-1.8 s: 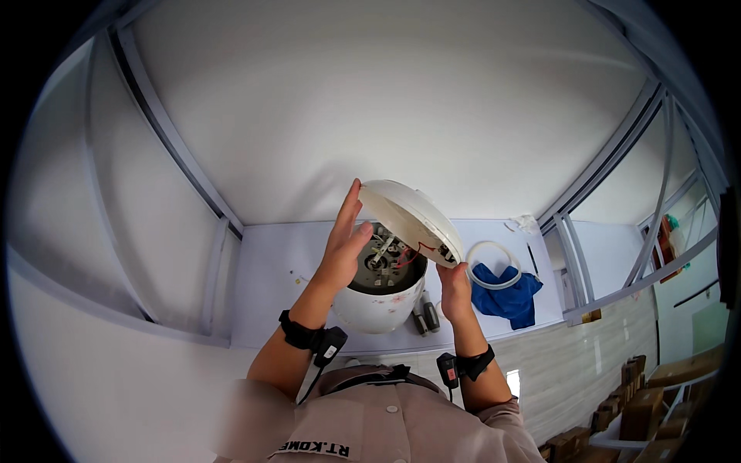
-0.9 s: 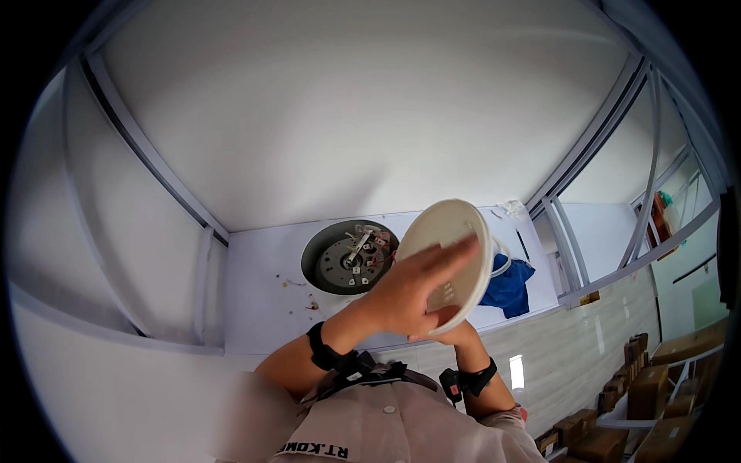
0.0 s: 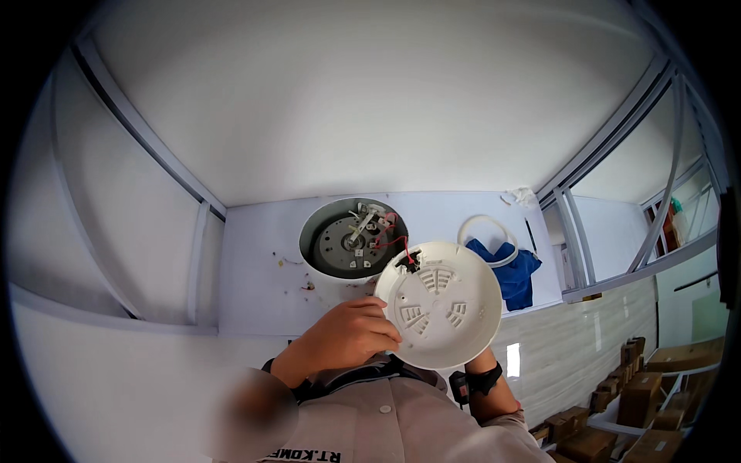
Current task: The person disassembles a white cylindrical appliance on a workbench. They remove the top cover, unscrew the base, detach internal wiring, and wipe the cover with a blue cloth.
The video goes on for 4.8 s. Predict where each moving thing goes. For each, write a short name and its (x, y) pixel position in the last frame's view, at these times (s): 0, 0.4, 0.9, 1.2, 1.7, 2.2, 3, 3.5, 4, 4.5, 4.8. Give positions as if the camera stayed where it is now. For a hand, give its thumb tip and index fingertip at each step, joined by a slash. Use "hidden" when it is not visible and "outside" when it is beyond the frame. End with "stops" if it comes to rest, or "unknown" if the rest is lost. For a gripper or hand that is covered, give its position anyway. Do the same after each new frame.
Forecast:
round white plastic base cover: (439, 304) (422, 317) (389, 336) (374, 339) (357, 345) (353, 343) (362, 337) (397, 324) (398, 323) (396, 325) (394, 327)
left hand: (384, 348)/(393, 350) (356, 346)/(370, 352) (353, 320)/(353, 294) (350, 307)/(338, 288) (346, 308)/(330, 289) (338, 307)/(329, 282) (327, 302)/(332, 277) (274, 291)/(272, 288) (291, 297)/(288, 291) (314, 291)/(308, 286) (316, 283)/(311, 282)
right hand: (473, 292)/(444, 278) (483, 296)/(456, 278) (449, 335)/(427, 293) (427, 343)/(410, 298) (414, 337)/(398, 306) (434, 293)/(431, 288) (408, 342)/(400, 300) (448, 325)/(437, 292) (446, 327)/(438, 292) (444, 328)/(437, 294) (442, 332)/(434, 299)

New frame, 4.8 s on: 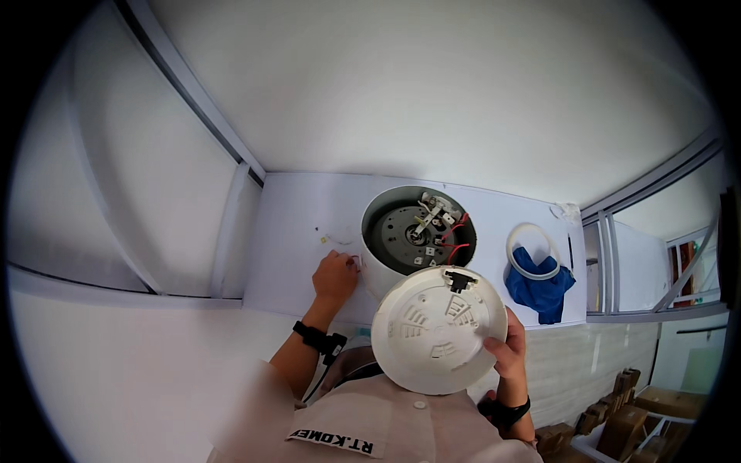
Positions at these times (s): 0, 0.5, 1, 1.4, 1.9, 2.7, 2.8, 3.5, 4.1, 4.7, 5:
round white plastic base cover: (439, 330) (433, 331) (436, 331) (435, 330) (433, 331) (422, 336) (422, 336) (420, 349) (419, 348) (427, 339) (430, 340)
left hand: (355, 265)/(349, 263) (346, 259)/(339, 258) (343, 255)/(340, 256) (349, 259)/(345, 255) (346, 252)/(345, 248) (401, 268)/(403, 266) (401, 268)/(402, 265) (408, 286)/(406, 288) (405, 293)/(413, 279) (325, 245)/(322, 247) (339, 242)/(337, 243)
right hand: (487, 343)/(483, 307) (481, 344)/(477, 305) (484, 344)/(479, 307) (483, 343)/(479, 307) (480, 343)/(477, 304) (463, 339)/(457, 301) (462, 339)/(455, 301) (465, 259)/(460, 242) (456, 303)/(465, 255) (479, 315)/(472, 287) (484, 319)/(478, 291)

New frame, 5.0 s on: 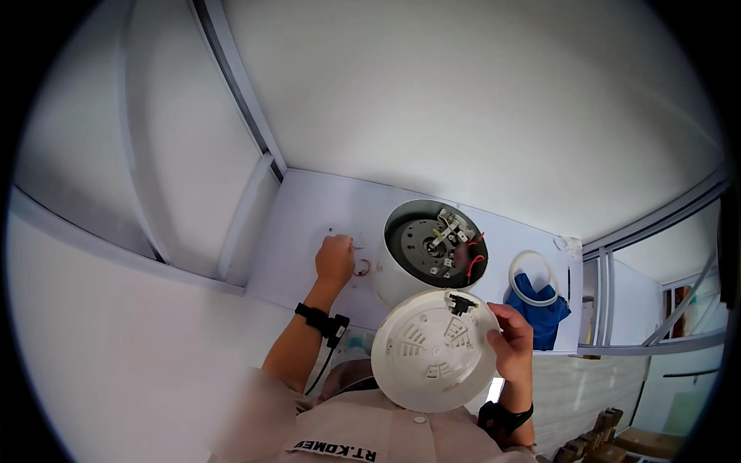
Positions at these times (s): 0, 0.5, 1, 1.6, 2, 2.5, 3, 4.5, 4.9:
round white plastic base cover: (435, 351) (441, 351) (430, 347) (436, 354) (434, 360) (431, 367) (430, 372) (437, 374) (437, 364)
short white wire: (357, 245) (378, 257) (418, 278) (458, 285) (448, 294) (441, 296) (431, 299) hidden (466, 325)
left hand: (350, 248)/(348, 248) (350, 238)/(346, 244) (395, 283)/(364, 288) (436, 302)/(409, 310) (434, 306)/(410, 316) (427, 312)/(408, 324) (421, 312)/(400, 325) (447, 330)/(442, 328) (445, 334)/(430, 326)
right hand: (489, 335)/(486, 307) (495, 342)/(494, 313) (485, 331)/(482, 302) (482, 331)/(475, 302) (476, 334)/(469, 305) (473, 337)/(464, 310) (472, 343)/(463, 315) (466, 342)/(465, 324) (477, 326)/(479, 320)

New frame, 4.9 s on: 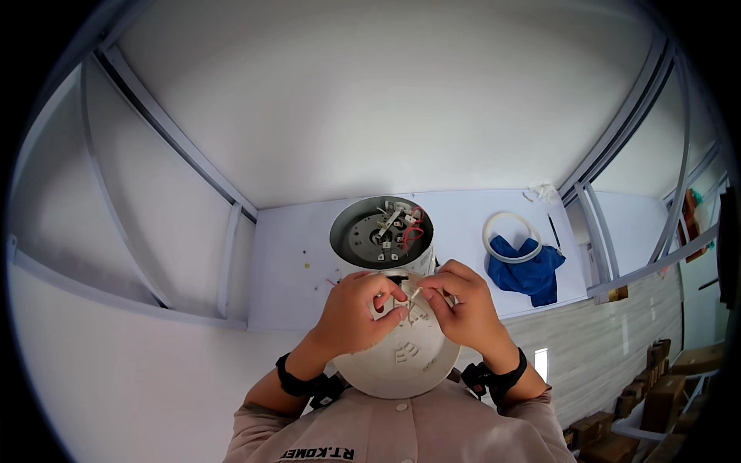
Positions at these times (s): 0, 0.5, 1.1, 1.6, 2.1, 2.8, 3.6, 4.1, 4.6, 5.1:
round white plastic base cover: (396, 338) (395, 335) (391, 335) (375, 338) (357, 335) (345, 329) (341, 334) (355, 341) (370, 343) (372, 340)
short white wire: (415, 295) (430, 288) (436, 271) (438, 262) (433, 251) (371, 273) (399, 273) (464, 280) hidden hidden
left hand: (399, 309)/(374, 303) (386, 305)/(368, 298) (369, 296)/(348, 288) (349, 302)/(324, 298) (326, 302)/(305, 302) (318, 286)/(322, 292) (319, 291)/(327, 292) (330, 292)/(337, 300) (342, 293)/(348, 300) (343, 294)/(347, 301)
right hand: (425, 293)/(422, 286) (435, 296)/(436, 288) (438, 288)/(432, 264) (439, 281)/(434, 257) (430, 272)/(431, 246) (372, 299)/(366, 269) (404, 289)/(403, 270) (465, 288)/(464, 286) (429, 299)/(432, 293) (422, 301)/(427, 300)

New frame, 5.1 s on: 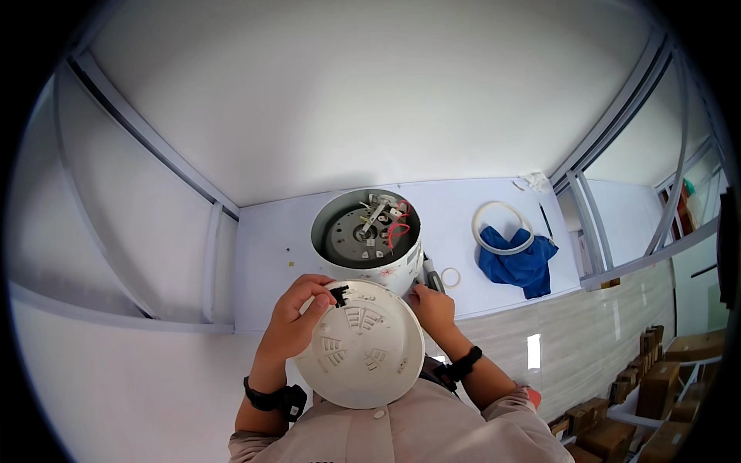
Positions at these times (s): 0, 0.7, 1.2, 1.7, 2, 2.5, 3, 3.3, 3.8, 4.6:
round white plastic base cover: (359, 344) (360, 340) (359, 340) (358, 341) (370, 339) (380, 345) stops
left hand: (326, 296)/(332, 303) (327, 294)/(332, 298) (322, 293)/(328, 303) (324, 296)/(329, 300) (349, 301)/(355, 294) (373, 312)/(380, 297) (373, 313)/(377, 299) (374, 313)/(376, 299) (356, 299)/(368, 278) (359, 301)/(369, 280)
right hand: (412, 296)/(417, 295) (419, 289)/(421, 287) (413, 303)/(414, 304) (437, 306)/(437, 303) (437, 299)/(440, 291) (396, 285)/(392, 279) (384, 293)/(376, 285) (386, 293)/(377, 284) (383, 287)/(383, 278) (379, 293)/(379, 285)

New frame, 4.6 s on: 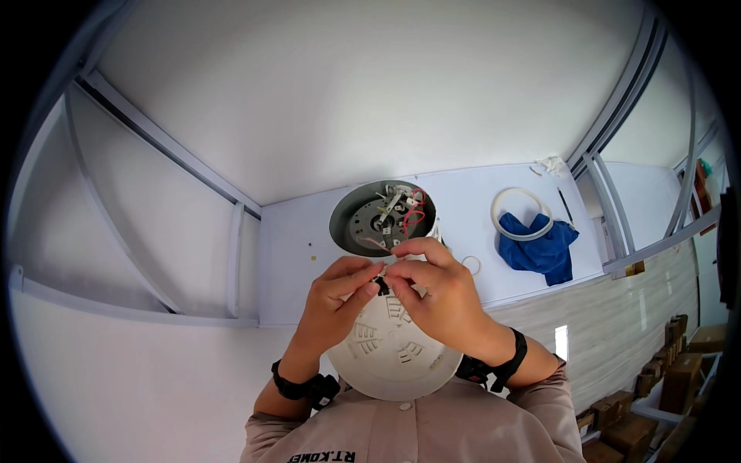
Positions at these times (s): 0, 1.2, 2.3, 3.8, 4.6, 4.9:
round white plastic base cover: (395, 336) (392, 355) (406, 355) (426, 343) (418, 331) (413, 337)
short white wire: (384, 259) (357, 291) (368, 309) (391, 294) (387, 289) (383, 296)
gray-handled screwdriver with long black shaft: (450, 259) (450, 259) (448, 256) (470, 264) (476, 330) (459, 335)
left hand: (375, 288)/(384, 267) (362, 311)/(357, 306) (369, 316)/(365, 315) (392, 309)/(385, 304) (394, 297)/(391, 294) (391, 307)/(385, 302)
right hand: (392, 279)/(391, 271) (389, 324)/(377, 301) (448, 273)/(456, 266) (462, 284)/(465, 273) (499, 355)/(489, 330) (482, 358)/(470, 337)

